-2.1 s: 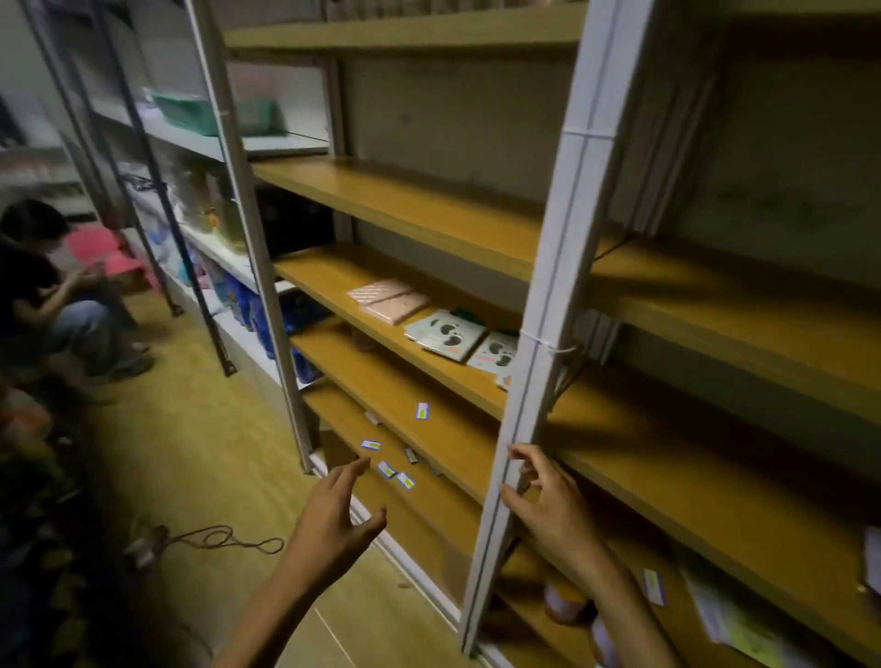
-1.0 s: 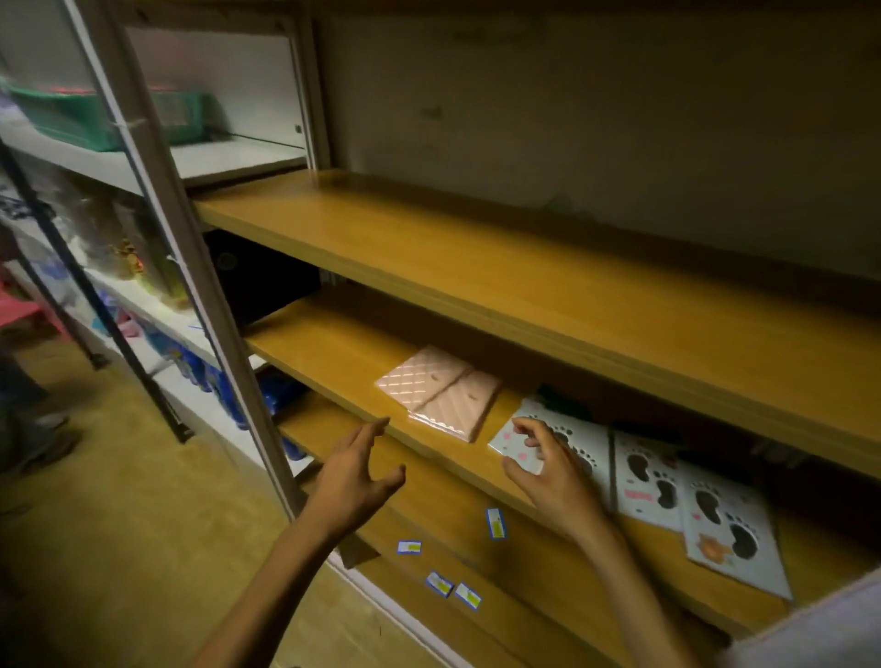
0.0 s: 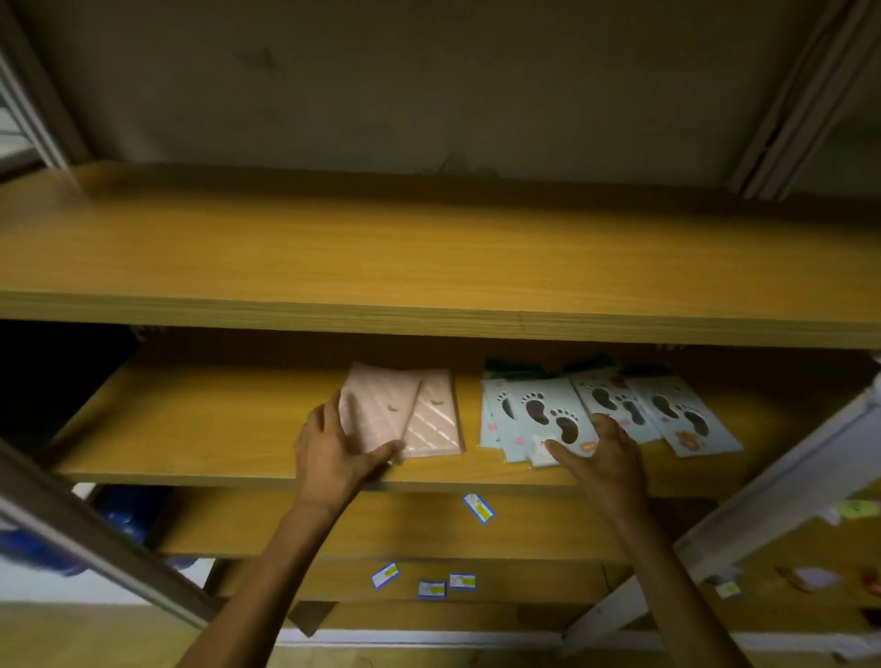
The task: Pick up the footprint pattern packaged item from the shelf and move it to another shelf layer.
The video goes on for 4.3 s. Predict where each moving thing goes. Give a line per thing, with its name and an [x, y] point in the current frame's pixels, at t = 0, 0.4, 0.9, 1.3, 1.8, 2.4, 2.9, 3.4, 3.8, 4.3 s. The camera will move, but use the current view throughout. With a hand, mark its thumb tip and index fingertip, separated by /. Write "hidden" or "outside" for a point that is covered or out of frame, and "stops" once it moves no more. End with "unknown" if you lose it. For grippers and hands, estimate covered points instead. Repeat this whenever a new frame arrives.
pink quilted notebook: [377, 408] [373, 415] [416, 440] [586, 472] outside outside outside outside outside outside
footprint pattern packet with white bear: [552, 419] [558, 420] [594, 433] [780, 518] outside outside outside outside outside outside
left hand: [401, 442]/[339, 395] [369, 440]/[322, 392] [402, 453]/[386, 401] [574, 500]/[563, 431] outside outside outside outside outside outside
right hand: [548, 444]/[592, 414] [557, 440]/[588, 410] [609, 452]/[633, 425] [820, 557]/[871, 515] outside outside outside outside outside outside

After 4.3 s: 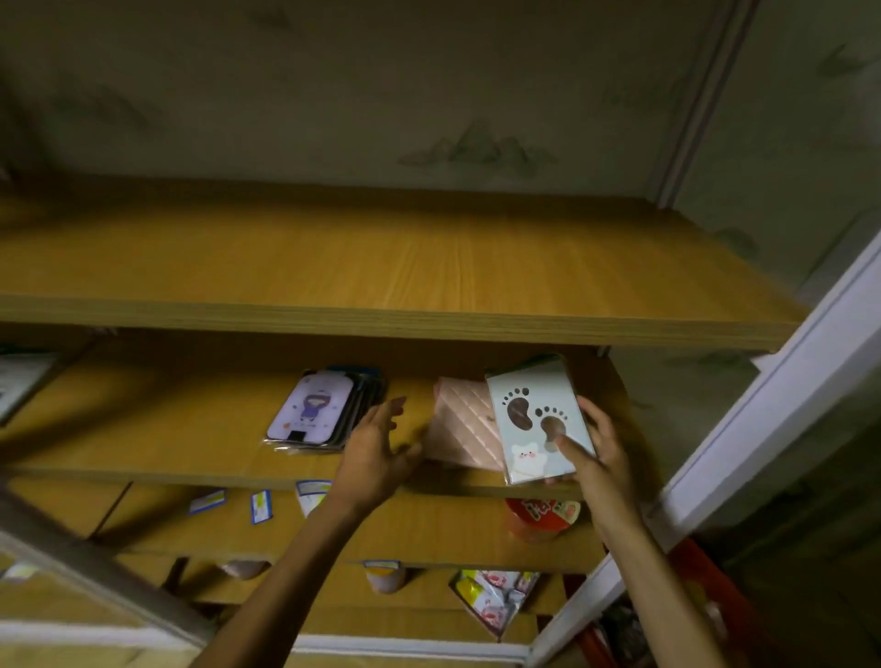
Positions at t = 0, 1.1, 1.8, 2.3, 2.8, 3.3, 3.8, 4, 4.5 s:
footprint pattern packet with white bear: [538, 420] [181, 461] [205, 414] [160, 416] stops
left hand: [426, 442]/[404, 397] outside outside outside outside outside outside outside outside
right hand: [554, 437]/[574, 401] [174, 483]/[205, 441] [197, 421]/[231, 391] [52, 463]/[85, 420] outside outside outside outside outside

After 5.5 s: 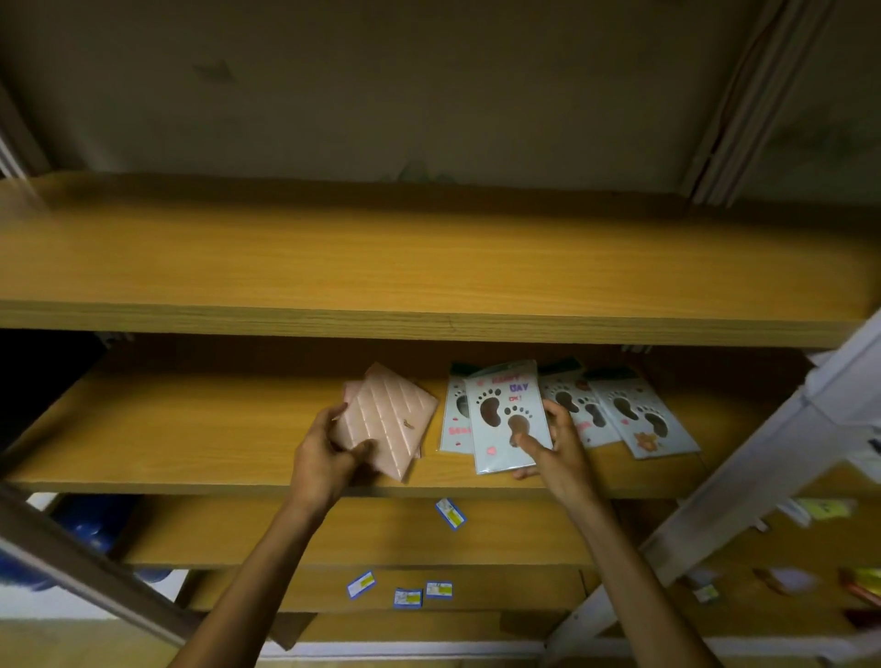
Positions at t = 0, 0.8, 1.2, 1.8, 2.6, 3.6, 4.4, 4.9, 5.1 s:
pink quilted notebook: [385, 420] [568, 475] [777, 560] outside [767, 415] [815, 418] outside stops
footprint pattern packet with Happy Day text: [507, 415] [747, 522] outside outside outside outside stops
left hand: [372, 443]/[350, 405] [566, 520]/[550, 438] [860, 651]/[796, 520] outside [860, 447]/[828, 395] outside outside outside outside
right hand: [515, 433]/[534, 404] [767, 560]/[825, 505] outside outside outside outside outside outside outside

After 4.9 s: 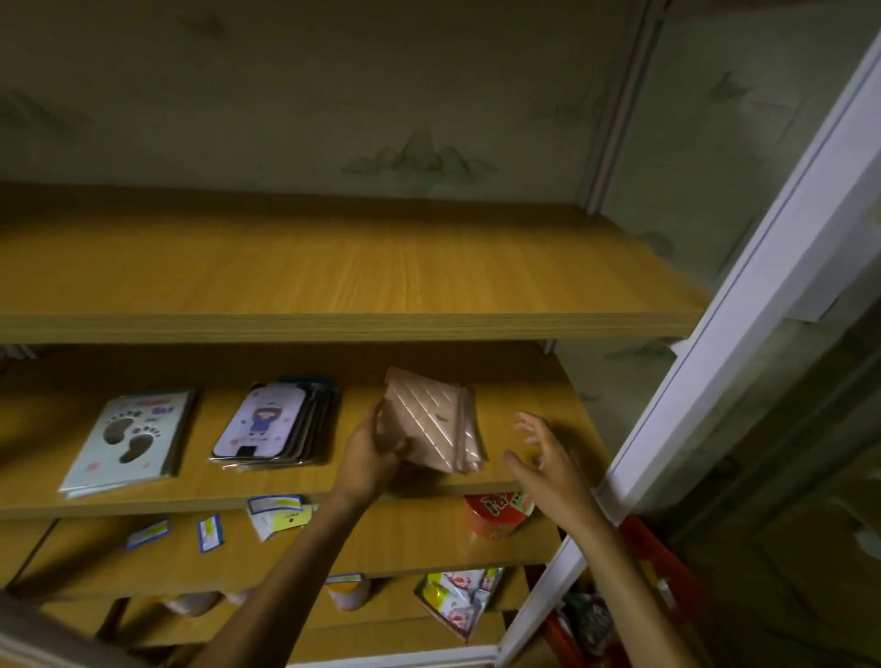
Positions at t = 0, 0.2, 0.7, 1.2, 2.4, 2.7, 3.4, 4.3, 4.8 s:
left hand: [414, 438]/[385, 393] [406, 442]/[379, 394] [222, 503]/[187, 438] outside outside outside outside outside outside
right hand: [503, 451]/[514, 414] [495, 444]/[504, 408] [343, 461]/[347, 420] outside outside outside outside outside outside

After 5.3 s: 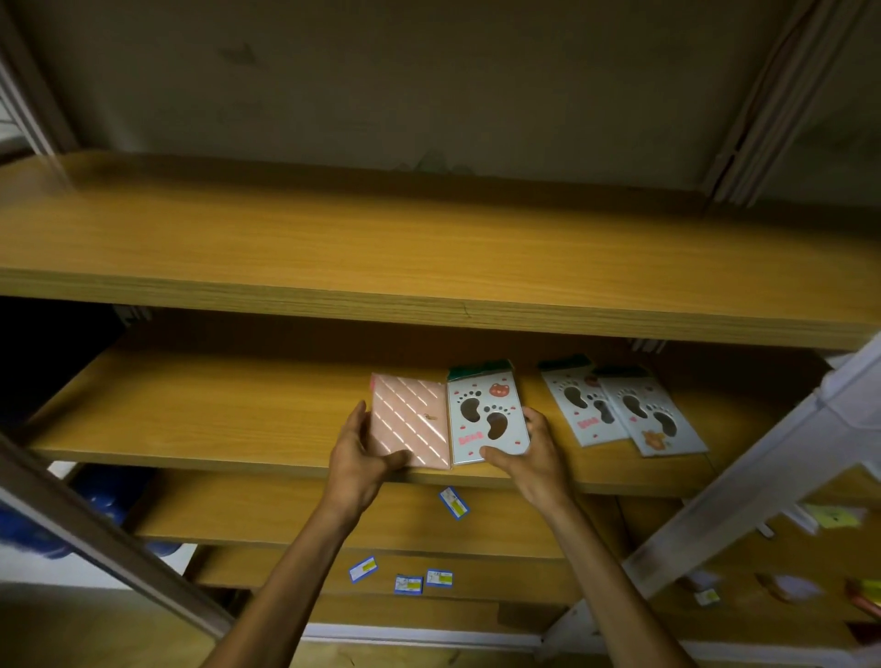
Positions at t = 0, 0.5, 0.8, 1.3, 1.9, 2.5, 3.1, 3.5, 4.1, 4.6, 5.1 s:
pink quilted notebook: [409, 420] [425, 423] [495, 442] [784, 575] outside outside outside outside outside outside outside
footprint pattern packet with red bear face: [486, 413] [526, 422] [635, 460] outside outside outside outside outside stops
left hand: [409, 455]/[366, 401] [408, 465]/[398, 412] [471, 482]/[469, 436] [727, 609]/[730, 544] outside outside outside outside outside outside outside
right hand: [479, 453]/[513, 413] [548, 458]/[561, 421] [664, 511]/[681, 488] outside outside outside outside outside outside outside outside

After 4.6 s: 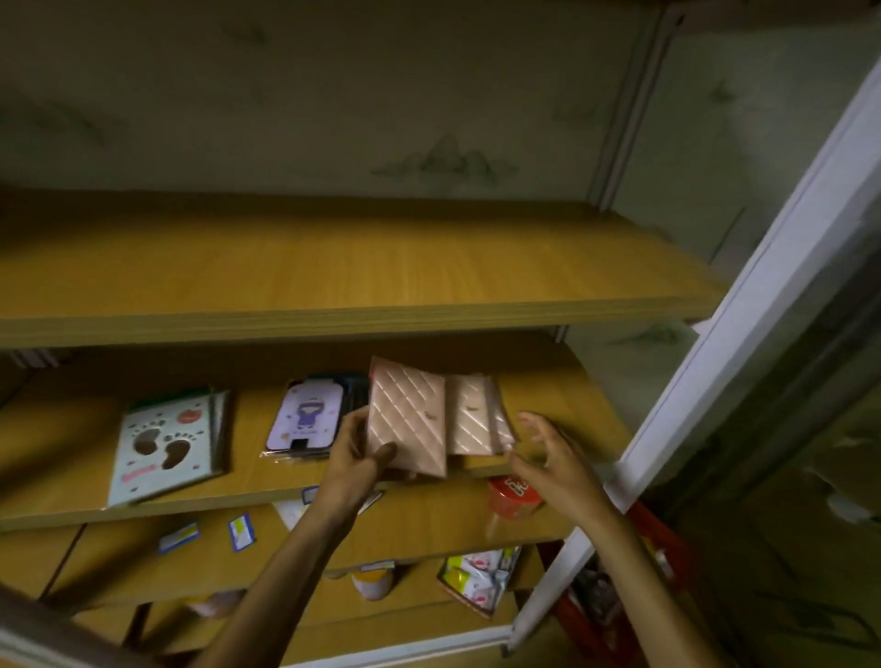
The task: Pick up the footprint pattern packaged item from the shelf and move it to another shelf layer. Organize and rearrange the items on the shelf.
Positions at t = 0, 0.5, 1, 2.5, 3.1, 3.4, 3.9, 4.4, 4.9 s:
pink quilted notebook: [407, 416] [457, 408] [455, 414] hidden hidden hidden hidden hidden hidden
left hand: [393, 446]/[382, 415] [444, 428]/[416, 392] [333, 468]/[294, 417] outside outside outside outside outside outside
right hand: [507, 452]/[515, 413] [519, 432]/[525, 394] [419, 438]/[420, 397] outside outside outside outside outside outside

